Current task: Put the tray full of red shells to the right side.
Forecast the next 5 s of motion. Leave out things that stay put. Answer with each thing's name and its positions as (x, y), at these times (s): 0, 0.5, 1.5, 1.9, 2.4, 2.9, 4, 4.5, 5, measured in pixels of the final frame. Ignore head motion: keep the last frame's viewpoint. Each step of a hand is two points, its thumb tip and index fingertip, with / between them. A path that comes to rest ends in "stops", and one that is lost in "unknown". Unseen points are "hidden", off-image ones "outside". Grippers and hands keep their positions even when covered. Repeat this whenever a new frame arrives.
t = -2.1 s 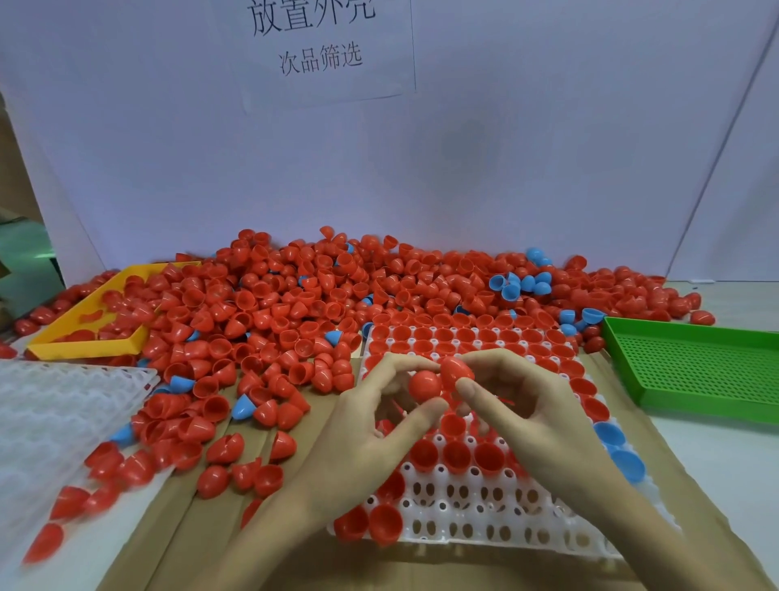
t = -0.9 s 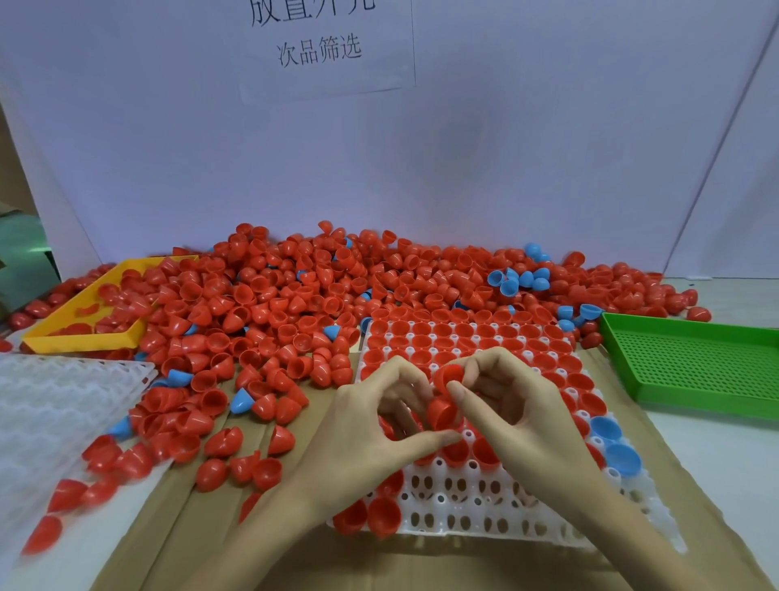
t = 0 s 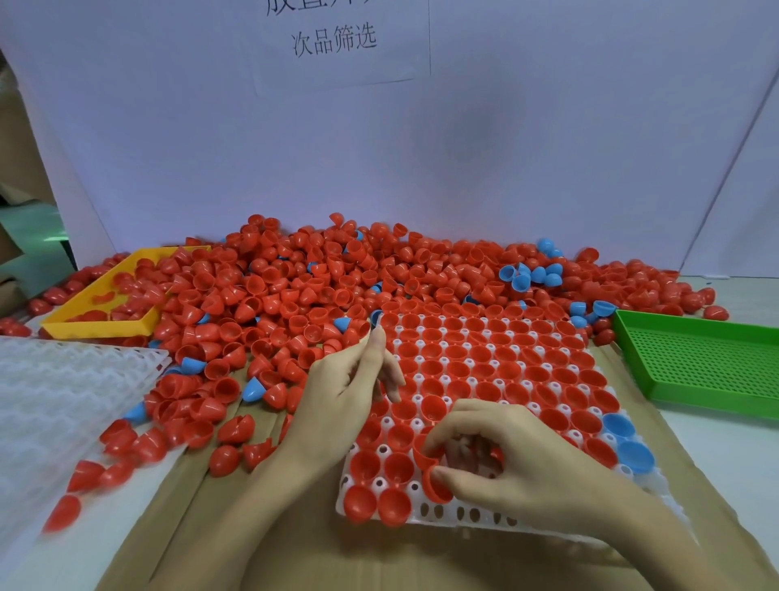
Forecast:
red plastic shell: (437, 484) (434, 508) stops
red plastic shell: (425, 450) (434, 469) stops
red plastic shell: hidden hidden hidden (427, 370) (437, 373) (436, 365) (434, 381) (459, 445) (473, 509)
red plastic shell: hidden hidden hidden (459, 374) (471, 369) (469, 381) (450, 384) (460, 414) (469, 469)
left hand: (378, 330)/(402, 381) (403, 360)/(404, 383) (361, 289)/(368, 283) (460, 384)/(427, 289) (449, 393)/(434, 344) (442, 384)/(437, 337) (422, 346)/(434, 407) (396, 342)/(416, 389) (403, 348)/(419, 396)
right hand: (433, 470)/(426, 457) (425, 483)/(426, 472) (467, 391)/(464, 419) (479, 372)/(468, 342) (465, 393)/(468, 355) (460, 398)/(455, 337) (451, 399)/(443, 367) (461, 430)/(465, 446) (441, 487)/(469, 485)

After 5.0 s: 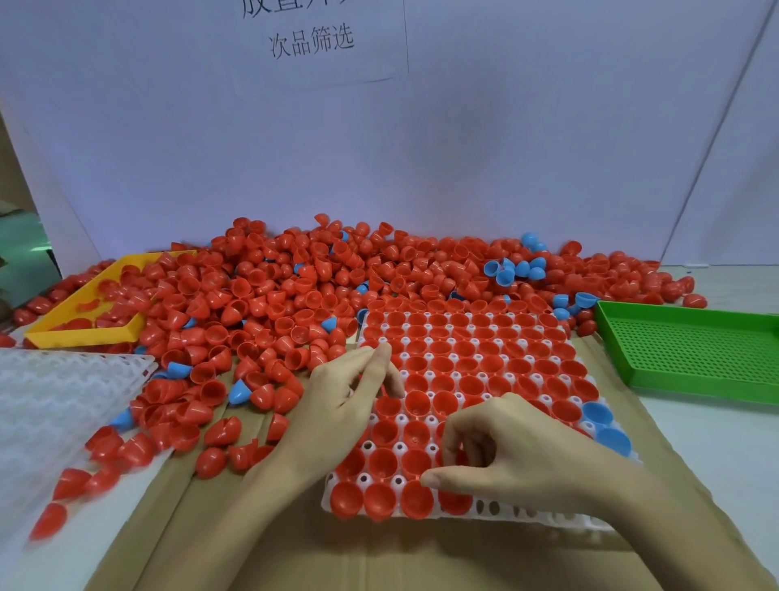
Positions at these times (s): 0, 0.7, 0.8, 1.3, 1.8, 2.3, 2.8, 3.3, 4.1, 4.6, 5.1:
red plastic shell: hidden hidden hidden (343, 334) (427, 394) (404, 369) (426, 401) (472, 422) (494, 504) stops
red plastic shell: hidden hidden hidden hidden (443, 370) (434, 375) (421, 367) (454, 404) (488, 465) stops
left hand: (383, 344)/(400, 391) (328, 305)/(330, 298) (315, 305)/(313, 300) (392, 336)/(371, 309) (428, 401)/(441, 372) (420, 374)/(403, 331) (422, 381)/(422, 335) (407, 361)/(417, 353) (384, 369)/(389, 360) (343, 299)/(346, 298) (313, 291)/(318, 293)
right hand: (422, 479)/(451, 476) (445, 397)/(455, 442) (452, 381)/(456, 427) (456, 379)/(443, 391) (445, 381)/(430, 344) (447, 382)/(437, 371) (445, 398)/(429, 379) (473, 413)/(467, 410) (480, 473)/(488, 461) (472, 398)/(491, 427) (482, 384)/(490, 418)

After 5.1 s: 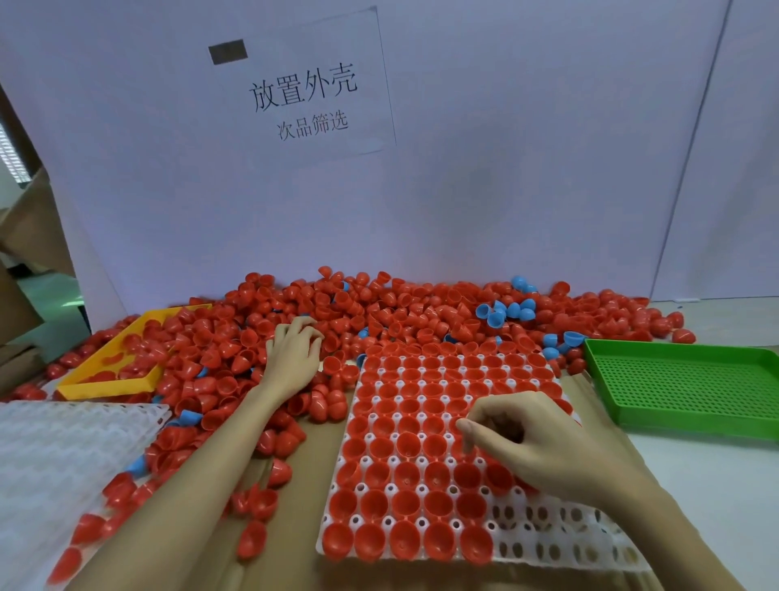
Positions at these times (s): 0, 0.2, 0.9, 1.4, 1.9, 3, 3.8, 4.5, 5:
red plastic shell: hidden hidden hidden (425, 406) (432, 403) (425, 392) (474, 464) (503, 509) (504, 508)
red plastic shell: hidden hidden hidden hidden (404, 385) (397, 402) (494, 482) (515, 545) (514, 546)
red plastic shell: hidden hidden hidden hidden (410, 470) (410, 470) (410, 470) (410, 470) (414, 436)
red plastic shell: hidden hidden hidden hidden hidden hidden (408, 472) (412, 462) (438, 445)
left hand: (316, 339)/(320, 340) (318, 345)/(325, 345) (350, 351)/(355, 349) (418, 419)/(418, 420) (409, 413)/(395, 382) (381, 376)/(403, 425) (420, 470)/(417, 457) (416, 448)/(417, 446) (419, 436)/(413, 404)
right hand: (459, 424)/(469, 456) (458, 425)/(466, 456) (460, 415)/(466, 445) (424, 422)/(417, 388) (437, 425)/(430, 409) (433, 414)/(436, 394) (489, 473)/(485, 468) (490, 499)/(494, 496) (449, 439)/(438, 427)

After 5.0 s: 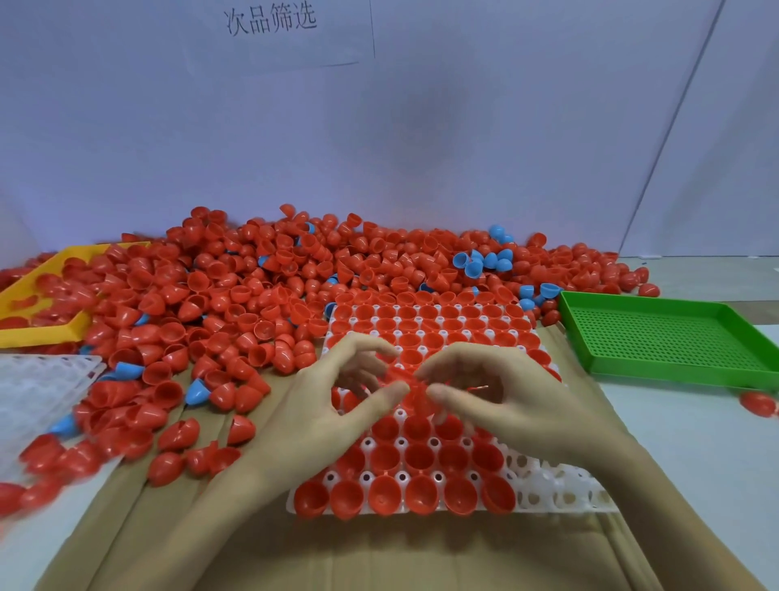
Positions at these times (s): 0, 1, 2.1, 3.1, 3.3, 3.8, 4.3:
red plastic shell: (397, 389) (407, 389) (466, 391) (532, 496) stops
red plastic shell: (420, 397) (430, 372) (449, 362) (522, 459) stops
left hand: (404, 389)/(396, 355) (418, 403)/(409, 374) (404, 406)/(411, 379) (304, 333)/(308, 335) (277, 344)/(277, 321) (284, 307)/(286, 294) (264, 306)/(282, 299)
right hand: (434, 392)/(422, 379) (427, 357)/(424, 366) (464, 379)/(452, 369) (506, 425)/(511, 438) (469, 357)/(472, 384) (475, 318)/(463, 336) (474, 330)/(466, 346)

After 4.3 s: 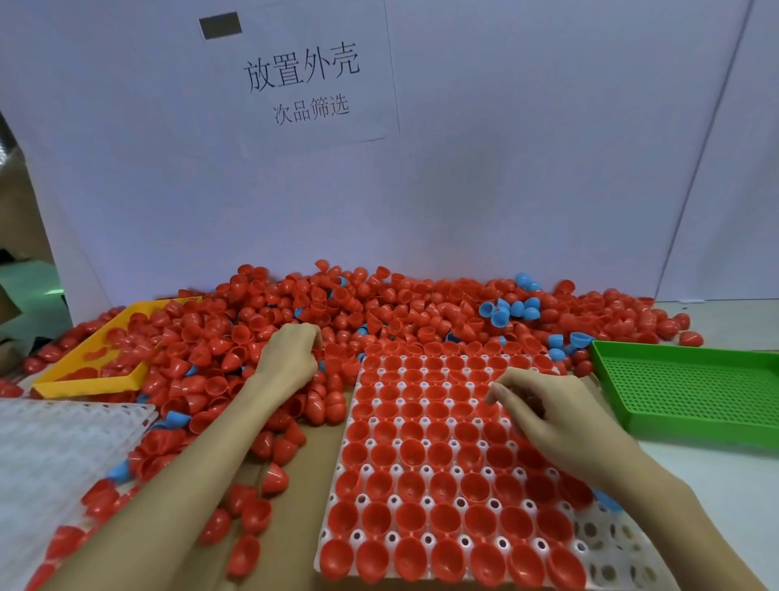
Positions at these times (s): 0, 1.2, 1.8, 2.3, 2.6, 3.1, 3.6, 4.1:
red plastic shell: hidden (405, 399) (340, 385) (361, 377) (404, 402) (401, 402) (414, 416) (434, 437)
red plastic shell: hidden (435, 393) (437, 397) (438, 400) (439, 403) (428, 401) (450, 399) (439, 403)
left hand: (298, 357)/(315, 350) (411, 411)/(417, 379) (342, 396)/(348, 368) (367, 391)/(366, 362) (411, 416)/(406, 381) (400, 401)/(406, 382) (425, 417)/(427, 388) (450, 451)/(446, 435)
right hand: (497, 386)/(491, 401) (447, 418)/(442, 376) (461, 407)/(446, 396) (455, 413)/(443, 381) (437, 428)/(430, 388) (440, 420)/(435, 374) (441, 412)/(434, 380) (438, 415)/(433, 406)

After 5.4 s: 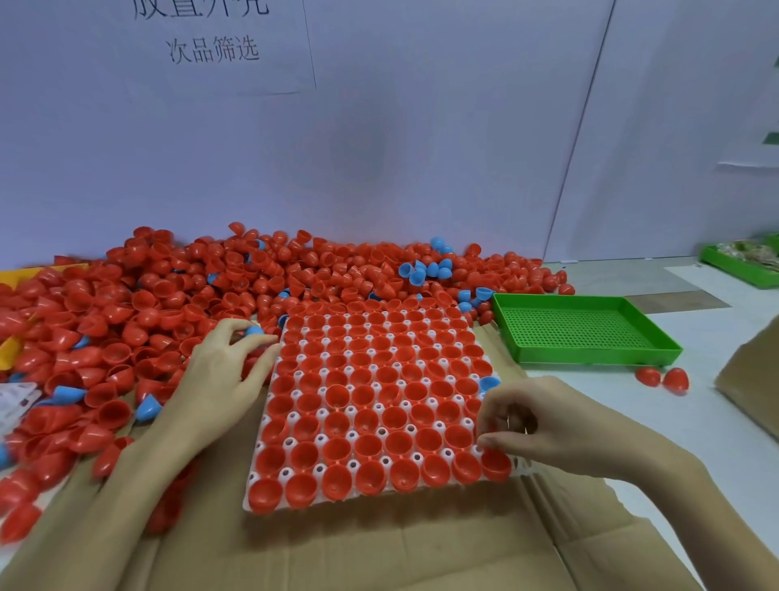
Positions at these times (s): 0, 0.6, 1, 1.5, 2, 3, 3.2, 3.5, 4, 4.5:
blue plastic shell: (253, 331) (240, 355) stops
red plastic shell: hidden hidden hidden hidden (352, 365) (350, 362) (354, 360) (356, 345) (360, 351) (369, 372)
red plastic shell: hidden hidden hidden hidden (379, 360) (376, 362) (382, 356) (386, 354) (389, 343) (369, 352)
left hand: (271, 355)/(271, 346) (260, 346)/(271, 329) (342, 288)/(342, 278) (322, 268)/(321, 241) (378, 376)/(366, 316) (343, 336)/(364, 357) (337, 325)/(362, 354) (355, 351)/(359, 332) (353, 344)/(367, 355) (388, 383)/(359, 365)
right hand: (477, 442)/(489, 444) (429, 316)/(427, 324) (458, 313)/(451, 316) (456, 315)/(447, 318) (382, 384)/(375, 351) (379, 380)/(364, 345) (386, 363)/(371, 350) (400, 343)/(378, 335) (395, 347)/(393, 327) (389, 349)/(378, 342)

